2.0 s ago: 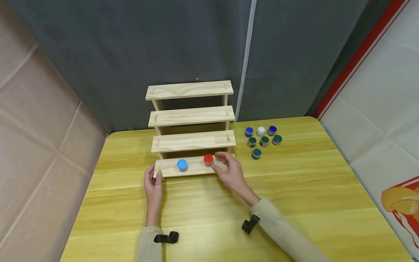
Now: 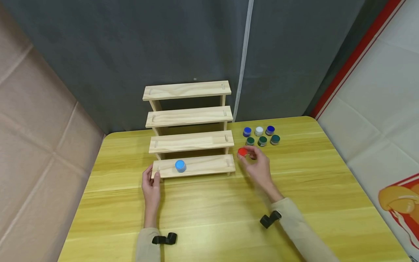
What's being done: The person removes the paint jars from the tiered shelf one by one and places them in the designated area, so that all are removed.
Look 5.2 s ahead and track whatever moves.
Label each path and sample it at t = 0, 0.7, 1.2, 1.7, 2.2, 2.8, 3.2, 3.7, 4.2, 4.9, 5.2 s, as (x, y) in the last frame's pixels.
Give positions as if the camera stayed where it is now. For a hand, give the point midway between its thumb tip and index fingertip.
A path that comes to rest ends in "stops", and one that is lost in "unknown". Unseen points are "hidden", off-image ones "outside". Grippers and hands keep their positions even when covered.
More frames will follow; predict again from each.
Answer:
red-lidded paint jar: (242, 153) (260, 147) (267, 147) (267, 151) stops
right hand: (241, 152) (260, 146) (268, 146) (269, 149) (269, 150) (270, 145) (263, 144) (241, 149) (215, 158) (187, 165) (179, 167)

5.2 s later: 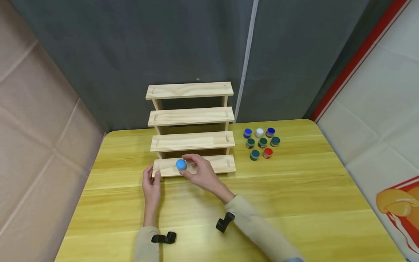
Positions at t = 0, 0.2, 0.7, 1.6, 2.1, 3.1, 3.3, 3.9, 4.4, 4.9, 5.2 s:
light blue-lidded paint jar: (181, 165) (181, 165) (181, 165) (188, 165) (195, 162) (215, 150) (219, 149) (235, 146) (253, 144) (267, 143) (273, 142)
right hand: (180, 166) (178, 166) (177, 165) (184, 165) (193, 162) (213, 151) (218, 149) (235, 146) (253, 143) (268, 141) (274, 140)

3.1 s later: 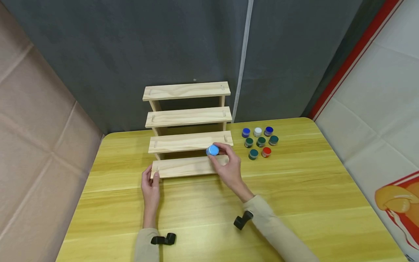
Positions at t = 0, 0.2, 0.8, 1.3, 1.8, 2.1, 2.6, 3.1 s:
light blue-lidded paint jar: (213, 151) (217, 149) (233, 146) (251, 144) (265, 142) (271, 141) (278, 145) (279, 149)
right hand: (211, 151) (216, 150) (233, 146) (251, 143) (266, 140) (272, 139) (280, 143) (280, 147)

